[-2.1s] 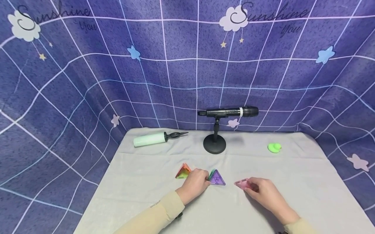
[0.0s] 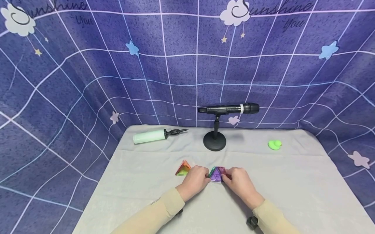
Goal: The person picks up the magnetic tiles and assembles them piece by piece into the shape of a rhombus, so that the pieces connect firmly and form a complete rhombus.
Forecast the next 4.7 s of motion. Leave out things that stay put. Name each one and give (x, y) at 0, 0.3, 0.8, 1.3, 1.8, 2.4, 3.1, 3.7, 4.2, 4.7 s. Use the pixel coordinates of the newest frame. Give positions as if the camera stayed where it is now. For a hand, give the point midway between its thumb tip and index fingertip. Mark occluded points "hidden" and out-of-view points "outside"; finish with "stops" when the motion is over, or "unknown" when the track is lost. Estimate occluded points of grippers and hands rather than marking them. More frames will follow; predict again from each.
red, orange and yellow magnetic tile pyramid: (183, 168) (183, 168) (183, 168) (183, 168) (183, 168) (183, 168) (183, 168) (185, 169) (186, 170) (192, 173)
left hand: (204, 180) (204, 180) (205, 180) (205, 180) (204, 179) (200, 173) (178, 159) (178, 163) (179, 164) (185, 169)
right hand: (221, 177) (219, 177) (217, 176) (216, 176) (217, 177) (222, 174) (220, 168) (213, 169) (214, 170) (219, 173)

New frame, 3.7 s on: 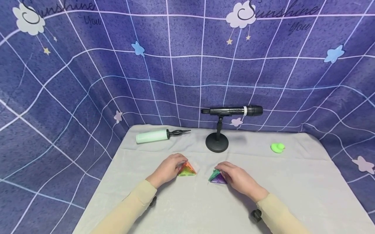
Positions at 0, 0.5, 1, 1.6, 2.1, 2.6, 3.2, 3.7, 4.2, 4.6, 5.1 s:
pink triangular magnetic tile: (224, 176) (225, 177) (227, 178) (229, 180) (227, 183) (226, 184) (225, 184) stops
red, orange and yellow magnetic tile pyramid: (187, 170) (188, 170) (195, 174) (204, 177) (209, 179) (211, 179) stops
left hand: (180, 163) (181, 165) (187, 170) (197, 175) (202, 177) (205, 178) stops
right hand: (215, 171) (216, 171) (222, 174) (224, 178) (225, 179) (224, 180) stops

